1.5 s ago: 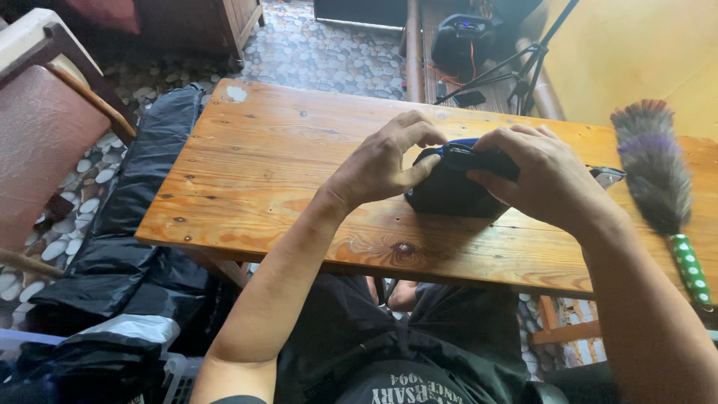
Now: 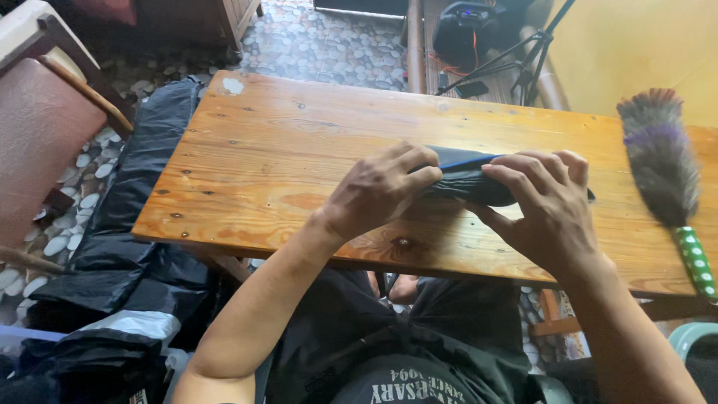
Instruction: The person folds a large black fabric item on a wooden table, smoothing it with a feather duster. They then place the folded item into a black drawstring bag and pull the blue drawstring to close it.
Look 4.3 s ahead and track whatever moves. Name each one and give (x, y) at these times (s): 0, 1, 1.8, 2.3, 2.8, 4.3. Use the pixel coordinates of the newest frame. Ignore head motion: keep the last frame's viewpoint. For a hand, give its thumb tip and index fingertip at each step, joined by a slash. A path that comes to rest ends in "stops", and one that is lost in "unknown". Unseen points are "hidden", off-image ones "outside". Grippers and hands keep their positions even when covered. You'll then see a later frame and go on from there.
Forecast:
black pouch with blue zipper: (477, 175) (444, 190) stops
folded black fabric: (469, 185) (468, 151) (459, 144) (464, 138) (467, 143) (468, 156)
left hand: (428, 179)/(437, 174) (425, 164)/(431, 140) (435, 153)/(435, 134) (436, 140)/(436, 135) (451, 153)/(443, 131) (448, 157)/(416, 165)
right hand: (465, 201)/(483, 171) (490, 185)/(492, 141) (498, 163)/(492, 137) (496, 160)/(491, 135) (498, 165)/(491, 143) (500, 168)/(497, 157)

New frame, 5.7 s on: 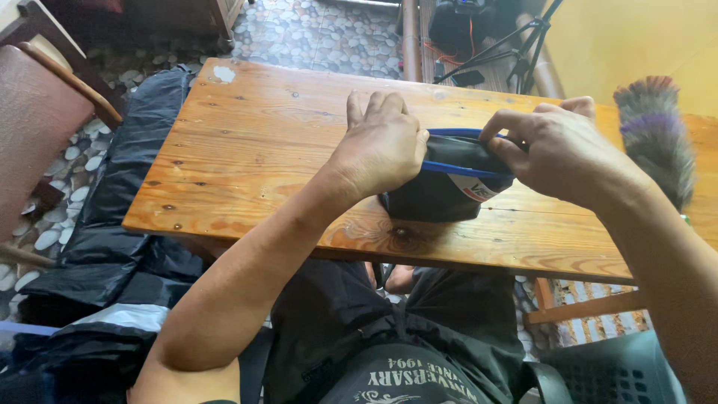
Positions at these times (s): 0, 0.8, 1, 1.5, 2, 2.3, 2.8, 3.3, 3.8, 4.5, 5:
left hand: (424, 133)/(409, 138) (450, 172)/(424, 137) (438, 181)/(420, 136) (436, 175)/(421, 151) (436, 168)/(425, 146) (436, 168)/(422, 147) (434, 165)/(424, 150) (436, 166)/(428, 147) (436, 165)/(428, 144) stops
right hand: (491, 137)/(484, 152) (488, 138)/(486, 150) (487, 140)/(487, 152) (486, 144)/(487, 161) (470, 185)/(497, 158) (466, 176)/(492, 148) (474, 176)/(486, 162) (486, 176)/(481, 162) (486, 173)/(506, 150) (478, 162)/(505, 150) (487, 171)/(500, 157)

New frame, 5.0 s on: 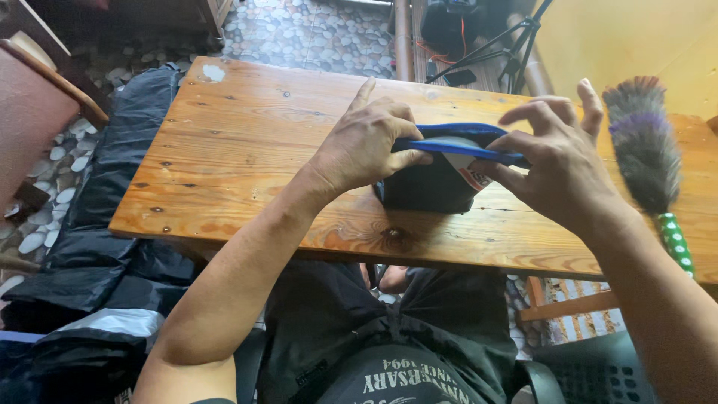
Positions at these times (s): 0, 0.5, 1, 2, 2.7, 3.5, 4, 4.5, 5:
left hand: (430, 161)/(423, 145) (433, 159)/(427, 142) (434, 161)/(427, 141) (436, 162)/(429, 154) (437, 161)/(426, 154) (434, 159)/(428, 154) (438, 153)/(430, 147) (436, 152)/(438, 102) (435, 147)/(433, 129)
right hand: (479, 171)/(491, 158) (483, 165)/(496, 147) (479, 161)/(482, 145) (480, 162)/(483, 154) (463, 160)/(460, 143) (452, 163)/(454, 148) (451, 150)/(459, 146) (459, 150)/(457, 137) (457, 151)/(456, 139)

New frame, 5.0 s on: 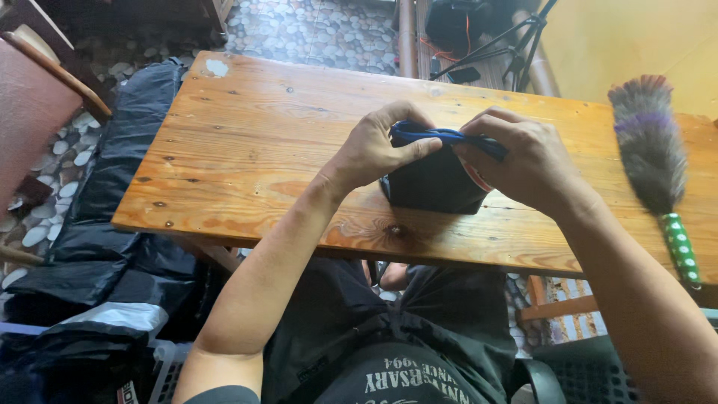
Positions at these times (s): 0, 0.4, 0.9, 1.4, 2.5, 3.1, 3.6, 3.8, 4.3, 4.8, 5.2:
black pouch with blue zipper: (439, 174) (437, 174) (436, 173) (437, 172) (429, 173) (432, 179) (427, 192) (427, 193) (434, 185) (430, 191) (424, 187)
left hand: (439, 145)/(437, 127) (440, 140)/(434, 136) (428, 147)/(425, 121) (428, 147)/(423, 114) (426, 141)/(429, 130) (423, 146)/(424, 136) (415, 143)/(414, 130) (414, 146)/(407, 141) (422, 147)/(423, 143) (413, 147)/(389, 148) (418, 144)/(413, 140)
right hand: (461, 149)/(460, 137) (448, 149)/(454, 129) (455, 143)/(450, 136) (456, 141)/(453, 135) (448, 145)/(455, 142) (393, 141)/(403, 117) (393, 129)/(387, 117) (390, 128)/(395, 127) (402, 138)/(415, 125) (386, 126)/(406, 115) (404, 125)/(422, 119)

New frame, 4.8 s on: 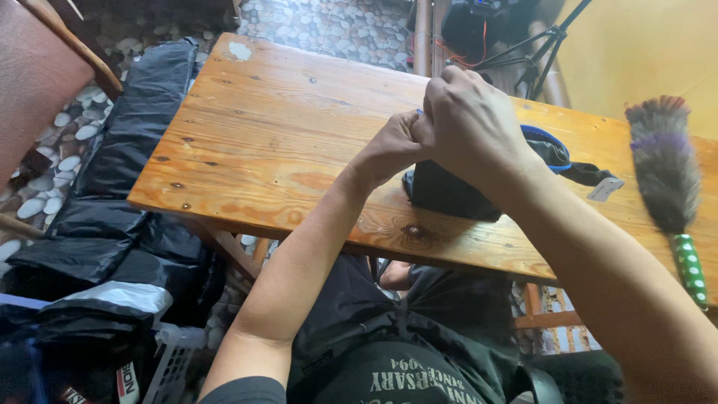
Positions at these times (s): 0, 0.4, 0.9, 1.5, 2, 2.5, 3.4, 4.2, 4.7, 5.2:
black pouch with blue zipper: (455, 192) (451, 187) (446, 184) (445, 180) (450, 166) (454, 166) (457, 162) (457, 163) (452, 162) (447, 158)
left hand: (442, 146)/(418, 145) (449, 143)/(443, 139) (445, 144)/(450, 108) (433, 126)/(440, 115) (428, 116)/(436, 111) (424, 118)/(430, 111) (418, 119)/(430, 111) (437, 116)/(443, 112) (442, 119)/(440, 111) (445, 122)/(446, 111)
right hand: (418, 122)/(439, 114) (437, 123)/(456, 118) (451, 115)/(460, 115) (450, 113)/(458, 115) (456, 116)/(465, 114) (449, 148)/(452, 127) (459, 133)/(461, 113) (456, 132)/(459, 121) (451, 136)/(459, 108) (443, 122)/(453, 121)

